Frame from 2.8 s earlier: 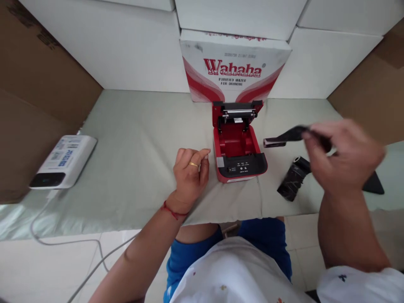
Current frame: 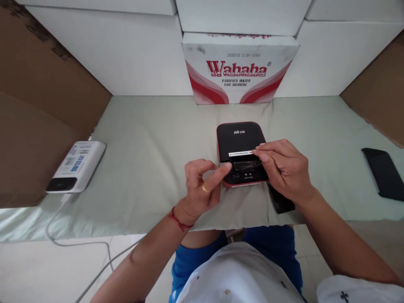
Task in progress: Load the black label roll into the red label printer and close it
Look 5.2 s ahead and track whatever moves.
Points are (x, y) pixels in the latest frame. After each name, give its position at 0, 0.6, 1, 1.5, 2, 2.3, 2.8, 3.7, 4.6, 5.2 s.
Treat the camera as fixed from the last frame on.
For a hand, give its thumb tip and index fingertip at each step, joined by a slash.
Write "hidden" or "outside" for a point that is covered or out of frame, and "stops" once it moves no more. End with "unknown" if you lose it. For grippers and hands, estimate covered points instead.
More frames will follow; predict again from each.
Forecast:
black label roll with white core: (281, 200) (281, 200) (281, 200) (281, 200) (281, 200) (281, 200) (297, 192) (245, 175) (254, 176) (257, 174)
black label roll with white core: (246, 167) (246, 167) (244, 169) (247, 145) (278, 165) (292, 174) (309, 166) stops
left hand: (213, 173)/(231, 161) (210, 164)/(226, 159) (212, 165)/(226, 167) (213, 170)/(229, 167) (213, 170)/(229, 165) (215, 170)/(230, 164) (215, 172)/(231, 162) (231, 186)/(245, 181) (207, 164)/(229, 155) (209, 168)/(227, 166)
right hand: (262, 154)/(249, 156) (266, 162)/(252, 154) (251, 168)/(247, 161) (265, 126)/(262, 128) unknown

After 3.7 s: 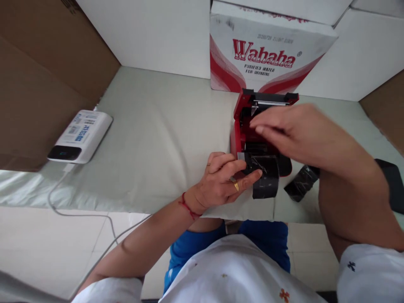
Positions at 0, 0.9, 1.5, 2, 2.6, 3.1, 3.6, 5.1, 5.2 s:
red label printer with black hinged lid: (259, 135) (263, 143) (267, 141) (267, 141) (267, 141) (267, 141) (267, 141) (259, 137) (259, 137)
black label roll with white core: (263, 168) (271, 170) (277, 168) (269, 132) (296, 177) (284, 194) stops
black label roll with white core: (303, 181) (303, 181) (303, 181) (303, 181) (303, 181) (310, 173) hidden (259, 160) (258, 161)
left hand: (245, 178)/(262, 175) (221, 152)/(247, 145) (224, 156)/(245, 156) (226, 160)/(250, 155) (226, 160)/(248, 153) (229, 163)/(247, 158) (230, 163)/(248, 158) (251, 180)/(261, 180) (250, 179)/(261, 179)
right hand: (256, 124)/(256, 130) (286, 157)/(270, 147) (276, 170)/(280, 147) (301, 116)/(294, 112) (305, 194)/(297, 184) (309, 162)/(309, 157) unknown

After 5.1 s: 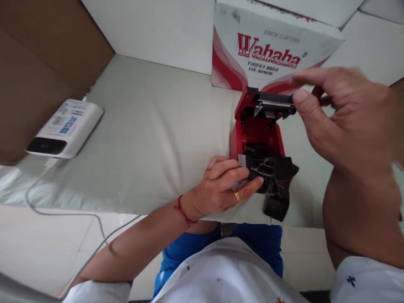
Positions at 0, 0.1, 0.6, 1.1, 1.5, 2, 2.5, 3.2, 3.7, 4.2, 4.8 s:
red label printer with black hinged lid: (261, 139) (260, 140) (270, 145) (271, 146) (266, 137) (266, 137) (266, 137) (266, 137) (266, 137) (266, 137) (266, 146)
black label roll with white core: (277, 202) (277, 202) (277, 202) (277, 202) (277, 202) (277, 202) (277, 202) (294, 195) (262, 157) (261, 168) (270, 164)
black label roll with white core: (260, 163) (259, 164) (266, 162) (266, 162) (270, 158) (282, 140) (341, 158) (309, 192) stops
left hand: (251, 184)/(261, 184) (249, 183)/(261, 183) (229, 164)/(252, 147) (224, 158)/(245, 137) (224, 158)/(244, 161) (230, 161)/(248, 161) (226, 162)/(250, 156) (228, 164)/(253, 156) (227, 165)/(253, 157) (232, 172)/(258, 172) (227, 164)/(250, 145)
right hand: (286, 99)/(275, 95) (290, 99)/(284, 85) (285, 162)/(273, 151) (286, 163)/(276, 151) (273, 160)/(273, 146) (315, 124)/(304, 123) (346, 183)/(343, 166) (295, 188)/(283, 181) (262, 147)/(258, 151) (265, 136)/(254, 139) (290, 158)/(276, 151)

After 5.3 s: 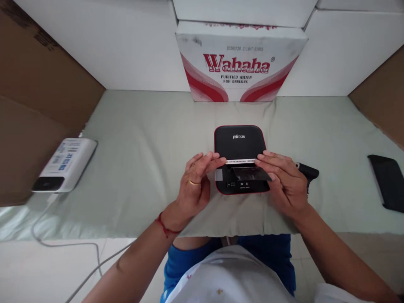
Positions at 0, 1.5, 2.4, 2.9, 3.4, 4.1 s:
red label printer with black hinged lid: (241, 158) (239, 148) (239, 148) (239, 148) (239, 148) (242, 157)
black label roll with white core: (250, 173) (277, 157) (270, 198) stops
black label roll with white core: (307, 173) (307, 173) (261, 175) (243, 176) (242, 182) (243, 168)
left hand: (206, 174)/(213, 153) (206, 180)/(223, 170) (205, 173)/(224, 173) (205, 175)/(223, 173) (225, 200)/(240, 187) (209, 175)/(218, 151)
right hand: (267, 174)/(255, 162) (308, 175)/(301, 167) unknown

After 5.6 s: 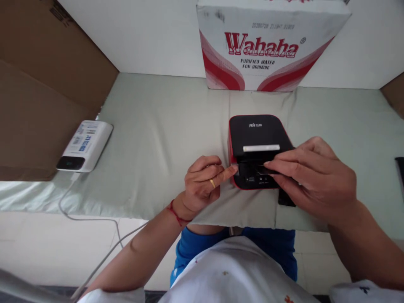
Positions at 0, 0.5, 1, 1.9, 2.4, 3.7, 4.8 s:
red label printer with black hinged lid: (259, 150) (259, 150) (259, 150) (259, 150) (259, 150) (259, 148) (257, 140)
black label roll with white core: (286, 198) (286, 198) (286, 198) (297, 189) (261, 160) (276, 177) (276, 177)
black label roll with white core: (259, 167) (264, 148) (287, 170) (314, 194) stops
left hand: (219, 173)/(244, 167) (222, 171)/(240, 163) (225, 163)/(210, 183) (221, 171)/(239, 169) (225, 178)/(237, 164) (221, 164)/(240, 140) (217, 172)/(246, 168)
right hand: (273, 171)/(260, 170) (307, 147)/(296, 123) unknown

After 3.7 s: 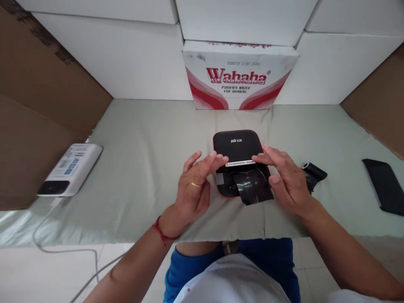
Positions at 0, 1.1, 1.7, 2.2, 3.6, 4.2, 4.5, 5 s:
black label roll with white core: (253, 185) (253, 185) (246, 172) (294, 170) (276, 212) stops
black label roll with white core: (313, 176) (313, 176) (313, 176) (313, 176) hidden (246, 177) (244, 174) (244, 178)
left hand: (205, 178)/(216, 154) (203, 186)/(227, 179) (199, 185)/(224, 176) (200, 184)/(225, 174) (203, 185)/(224, 173) (221, 200)/(232, 183) (233, 200)/(245, 198) (228, 199)/(245, 194)
right hand: (268, 178)/(260, 146) (258, 216)/(247, 169) (245, 161)/(242, 160) (305, 169)/(292, 155) unknown

